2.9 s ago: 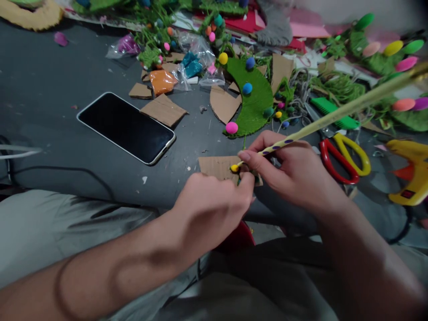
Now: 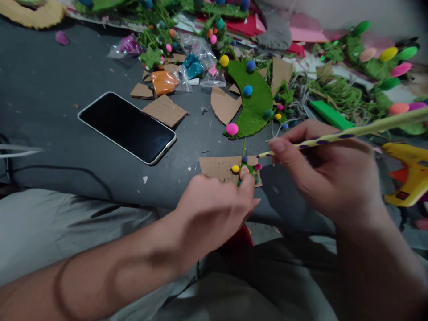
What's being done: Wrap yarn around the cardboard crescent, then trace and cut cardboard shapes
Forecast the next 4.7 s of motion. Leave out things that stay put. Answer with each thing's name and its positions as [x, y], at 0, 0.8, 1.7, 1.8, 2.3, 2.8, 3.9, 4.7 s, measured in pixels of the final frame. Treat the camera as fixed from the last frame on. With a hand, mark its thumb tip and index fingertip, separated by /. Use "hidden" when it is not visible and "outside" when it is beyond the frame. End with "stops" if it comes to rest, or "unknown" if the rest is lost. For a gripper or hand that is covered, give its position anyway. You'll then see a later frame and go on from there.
yellow pencil with purple dots: [348, 134] [347, 179] [350, 175] [350, 176] [350, 171] [348, 170] [354, 178] [352, 171]
left hand: [251, 198]/[245, 171] [237, 189]/[241, 169] [234, 190]/[241, 169] [231, 192]/[240, 170] [228, 192]/[237, 170] [227, 187]/[239, 170] [228, 187]/[237, 174] [230, 188]/[238, 171]
right hand: [273, 146]/[278, 154] [268, 171]/[270, 176] [267, 171]/[270, 176] [267, 172]/[268, 176] [267, 172]/[271, 179] [267, 172]/[271, 180] [267, 172]/[267, 176] [267, 172]/[270, 179]

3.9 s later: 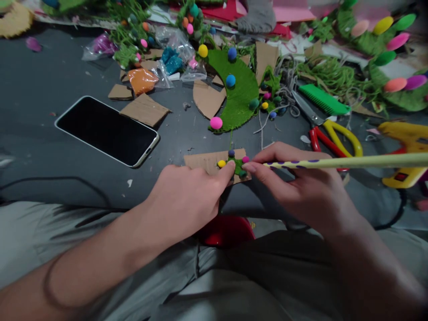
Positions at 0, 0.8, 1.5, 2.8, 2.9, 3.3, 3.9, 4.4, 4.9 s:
yellow pencil with purple dots: [338, 163] [335, 156] [319, 208] [321, 206] [318, 220] [321, 223] [318, 227] [314, 244] [315, 242]
right hand: [251, 165]/[252, 169] [250, 165]/[256, 172] [249, 191]/[247, 190] [251, 191]/[248, 187] [250, 195]/[247, 191] [252, 195]/[248, 190] [252, 197]/[247, 191] [253, 203]/[245, 196] [253, 199]/[246, 197]

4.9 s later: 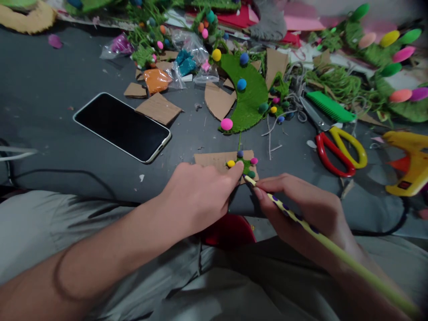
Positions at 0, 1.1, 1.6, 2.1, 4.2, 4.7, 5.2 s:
yellow pencil with purple dots: [324, 241] [329, 236] [343, 226] [338, 154] hidden [309, 135] [314, 139]
small green star with colored pompoms: [243, 166] [243, 166] [243, 166] [243, 166] [243, 166] [243, 166] [221, 140]
right hand: [262, 199]/[255, 196] [263, 199]/[256, 194] [278, 191]/[277, 185] [272, 153]/[281, 155] unknown

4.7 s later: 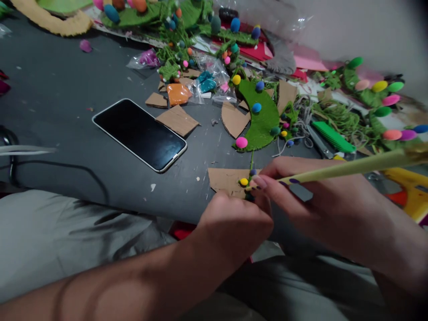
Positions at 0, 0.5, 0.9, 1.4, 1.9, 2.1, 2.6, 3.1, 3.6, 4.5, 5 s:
yellow pencil with purple dots: [338, 170] [337, 172] [336, 173] [320, 150] [300, 151] [312, 146] [303, 150] [296, 149] [297, 151] [302, 149] [313, 154]
small green star with colored pompoms: [253, 185] [236, 157] [219, 148] stops
cardboard piece with pencil marks: [235, 183] [235, 183] [238, 183] [241, 168] [248, 170] [249, 168] [249, 174] stops

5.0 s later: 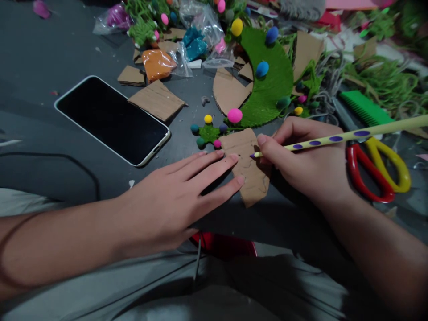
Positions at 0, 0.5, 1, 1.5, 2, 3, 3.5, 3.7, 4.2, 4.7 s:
yellow pencil with purple dots: [341, 137] [339, 138] [337, 138] [328, 137] [331, 133] [332, 136] [332, 138] [337, 137] [334, 138] [333, 139]
right hand: [257, 139]/[270, 154] [254, 141]/[269, 156] [253, 142]/[271, 156] [247, 141]/[260, 155] [246, 145]/[262, 158] [249, 145]/[262, 159] [248, 146]/[263, 159] [253, 143]/[266, 158] [249, 146]/[265, 159] [244, 149]/[264, 159]

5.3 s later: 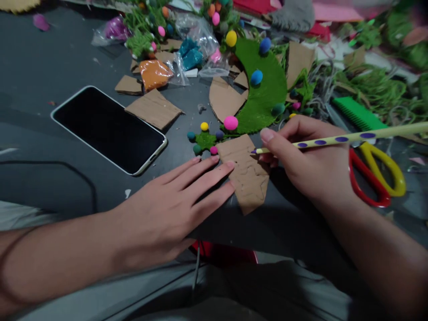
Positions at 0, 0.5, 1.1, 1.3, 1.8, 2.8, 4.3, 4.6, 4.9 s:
yellow pencil with purple dots: [344, 139] [352, 140] [336, 135] [334, 137] [334, 136] [339, 131] [336, 134] stops
cardboard piece with pencil marks: [245, 172] [228, 165] [222, 169] stops
left hand: [199, 227]/[234, 186] [216, 245]/[236, 179] [206, 247]/[233, 191] [206, 245]/[234, 191] [205, 238]/[233, 191] [203, 237]/[232, 191] [207, 235]/[234, 192] stops
right hand: [259, 133]/[271, 151] [241, 159]/[259, 164] [237, 154]/[252, 167] [237, 155]/[252, 167] [238, 155]/[253, 168] [243, 153]/[260, 164] [237, 156]/[255, 166] [239, 158]/[257, 167] [241, 156]/[260, 167]

